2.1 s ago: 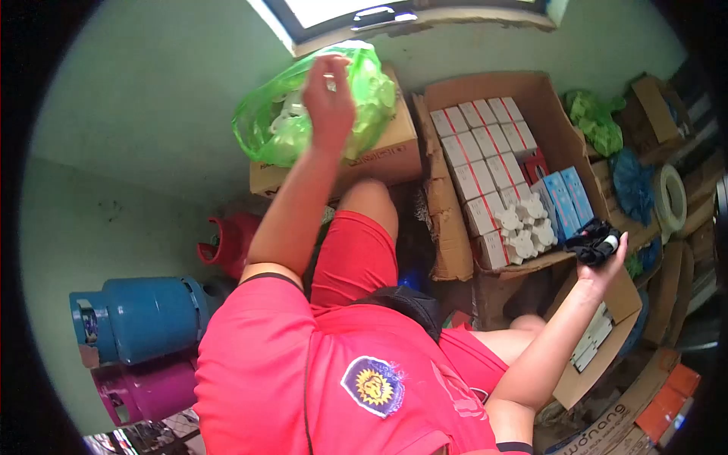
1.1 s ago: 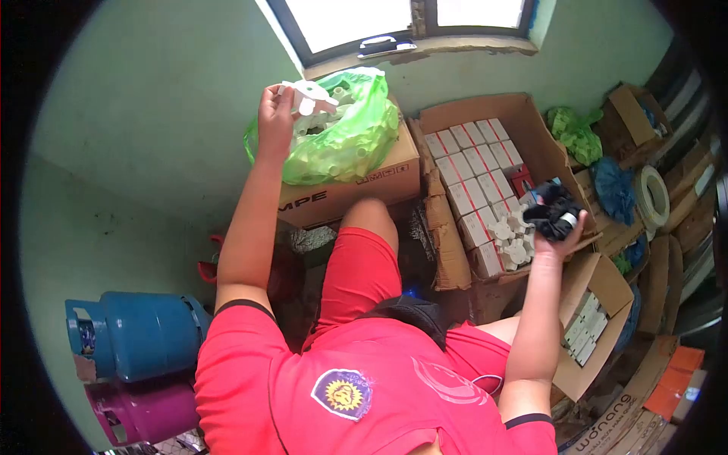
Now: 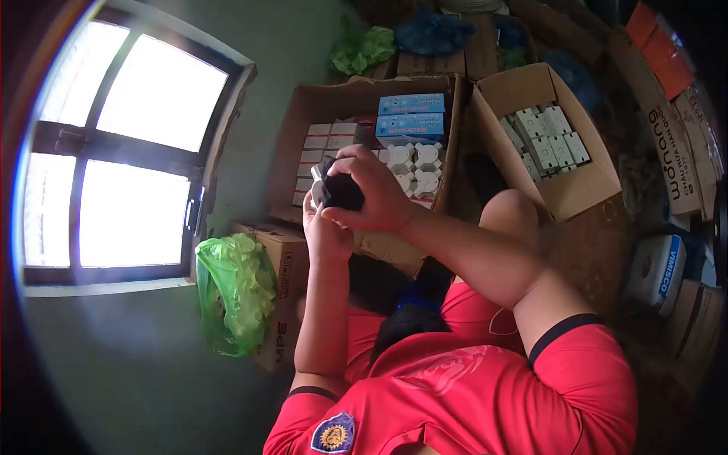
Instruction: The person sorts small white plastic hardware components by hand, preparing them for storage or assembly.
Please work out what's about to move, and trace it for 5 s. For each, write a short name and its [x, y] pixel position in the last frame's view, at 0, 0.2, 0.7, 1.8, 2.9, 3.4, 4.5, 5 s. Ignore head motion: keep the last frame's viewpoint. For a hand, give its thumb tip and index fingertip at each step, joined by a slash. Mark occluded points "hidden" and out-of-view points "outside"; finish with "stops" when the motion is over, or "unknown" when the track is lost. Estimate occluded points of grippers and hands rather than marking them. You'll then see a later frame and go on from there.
black cloth: [340, 189] [348, 171] [347, 191] [375, 160] [346, 174] [343, 166] [365, 211] [349, 155]
white round plastic junction box: [320, 191] [329, 199] [329, 200] [292, 188] [305, 149] [322, 161] [332, 175] [315, 187]
left hand: [325, 188]/[329, 181] [300, 187]/[336, 188] [324, 177]/[311, 196] [241, 214]/[272, 151] [299, 136]/[299, 139] [285, 154]/[304, 148] [340, 164]/[339, 157] [277, 168]/[310, 168]
right hand: [327, 212]/[336, 173] [330, 186]/[340, 157] [330, 186]/[337, 176] [370, 126]/[364, 136] [327, 185]/[335, 164] [325, 167]/[334, 142] [341, 158]/[332, 169] [342, 120]/[337, 135]

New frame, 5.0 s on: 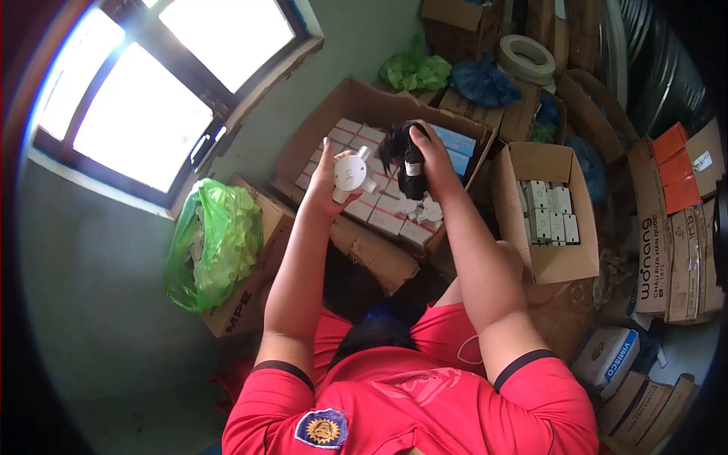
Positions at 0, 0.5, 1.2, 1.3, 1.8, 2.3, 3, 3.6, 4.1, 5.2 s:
black cloth: [405, 157] [394, 169] [406, 224] [397, 223] [389, 179] [393, 196] [378, 190] [411, 164] [428, 166] [458, 151]
white round plastic junction box: [350, 173] [371, 187] [390, 189] [376, 182] [349, 195] [368, 192] [370, 180] [372, 170] [399, 167] [411, 199]
left hand: [325, 140]/[353, 154] [337, 171]/[375, 170] [394, 200]/[381, 175] [389, 191]/[370, 160] [324, 174]/[349, 184] [374, 186]/[364, 172] [366, 183]/[380, 181] [339, 150]/[353, 148] [399, 182]/[405, 143] [403, 206]/[412, 190]
right hand: [415, 126]/[401, 136] [372, 169]/[389, 161] [390, 174]/[378, 181] [391, 172]/[377, 180] [409, 143]/[378, 152] [388, 157]/[384, 178] [365, 196]/[368, 169] [392, 155]/[389, 144] [412, 140]/[413, 147] [480, 116]/[470, 124]

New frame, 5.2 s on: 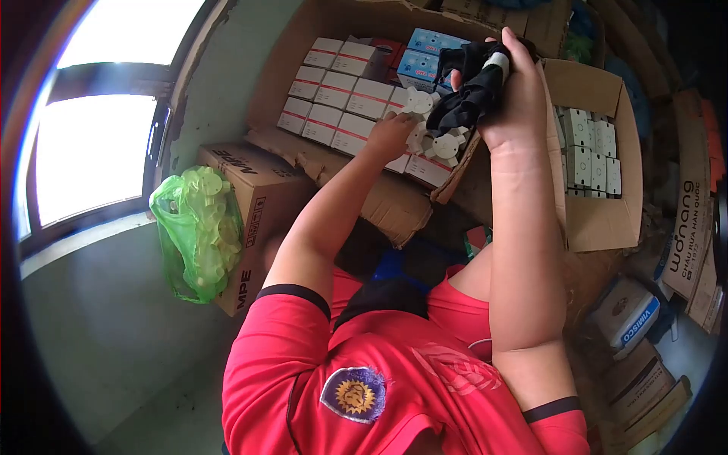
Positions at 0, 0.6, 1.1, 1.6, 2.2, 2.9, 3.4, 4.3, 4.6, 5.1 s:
black cloth: [472, 89] [470, 89] [466, 88] [465, 89] hidden hidden [462, 90] stops
left hand: [404, 143]/[413, 122] [407, 146]/[416, 126] [407, 141]/[419, 123] [417, 153]/[422, 139] [426, 155]/[427, 146] [424, 145]/[418, 129] [423, 140]/[419, 121] [432, 156]/[427, 141] stops

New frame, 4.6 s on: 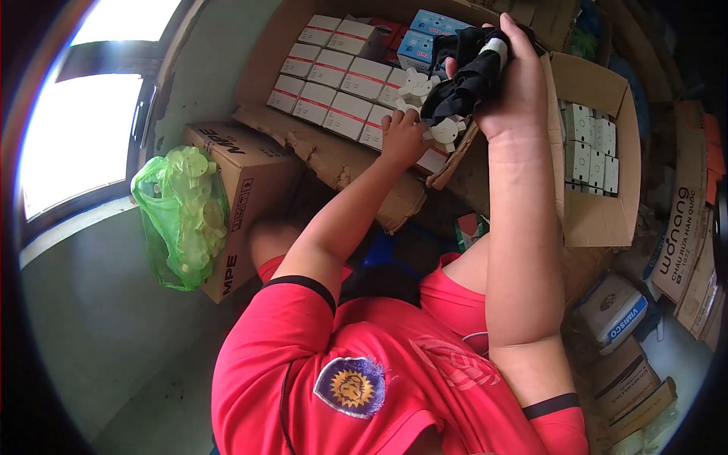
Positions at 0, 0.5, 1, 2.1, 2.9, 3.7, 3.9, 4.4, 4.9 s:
left hand: [429, 144]/[424, 131] [427, 143]/[425, 129] [426, 145]/[424, 131] [413, 123]/[409, 105] [428, 137]/[423, 121] [430, 143]/[423, 133] [429, 144]/[422, 136] [428, 144]/[422, 134] [413, 125]/[406, 110]

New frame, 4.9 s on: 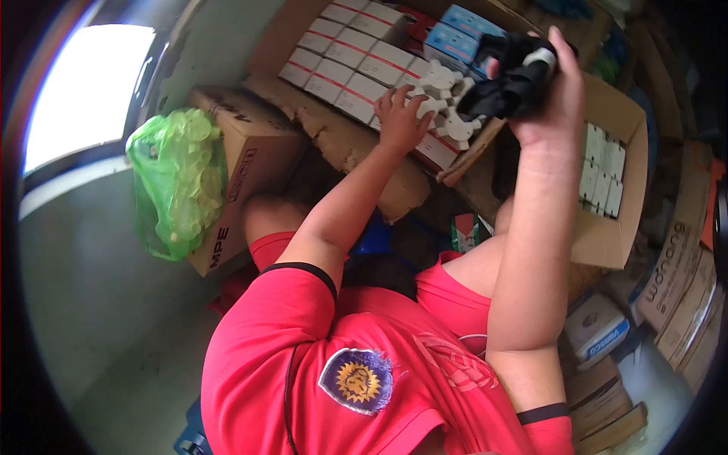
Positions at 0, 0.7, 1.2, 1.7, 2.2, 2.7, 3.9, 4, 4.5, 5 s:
black cloth: [510, 77] [479, 68] [418, 52] [327, 105] [271, 256] [277, 257] [367, 203] [370, 206] [353, 229] [360, 225]
white round plastic junction box: hidden hidden [166, 224] [159, 210] [298, 219] [292, 204] [305, 176] [316, 175] [321, 196] [294, 186]
left hand: [432, 117]/[427, 101] [142, 199]/[144, 202] [165, 230]/[160, 229] [150, 219]/[147, 215] [290, 185]/[306, 190] [282, 174]/[299, 180] [333, 194]/[292, 181] [341, 192]/[305, 181] [289, 158]/[334, 180] [313, 203]/[286, 197]
right hand: [555, 34]/[533, 37] [509, 16]/[487, 27] [438, 1]/[421, 14] [355, 38]/[301, 31] [266, 280]/[244, 218] [288, 278]/[258, 245] [337, 116]/[329, 132] [336, 116]/[326, 137] [305, 199]/[333, 185] [315, 155]/[320, 166]

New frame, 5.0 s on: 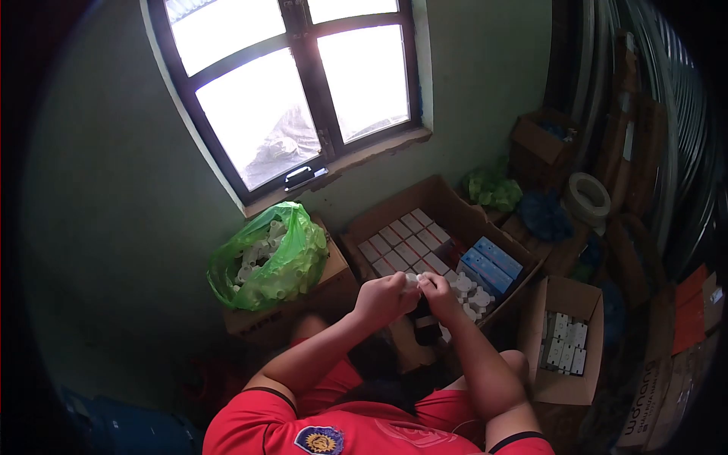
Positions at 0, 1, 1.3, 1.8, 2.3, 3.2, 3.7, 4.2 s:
black cloth: [424, 318] [418, 304] [430, 285] [422, 294] [446, 292] [431, 309] [423, 293] [427, 291]
white round plastic junction box: [411, 283] [399, 287] [379, 279] [402, 293] [423, 283] [413, 283] [419, 324] [415, 312]
left hand: [417, 292]/[401, 288] [377, 287]/[393, 285] [361, 272]/[377, 274] [395, 270]/[408, 283] [413, 270]/[415, 279] [407, 270]/[404, 269] [421, 304]/[424, 305] [417, 281]/[411, 280]
right hand: [422, 276]/[416, 285] [416, 277]/[421, 285] [448, 256]/[439, 262] [406, 292]/[420, 283] [437, 270]/[448, 278] [433, 281]/[432, 287] [450, 289]/[448, 258] [436, 277]/[429, 270]

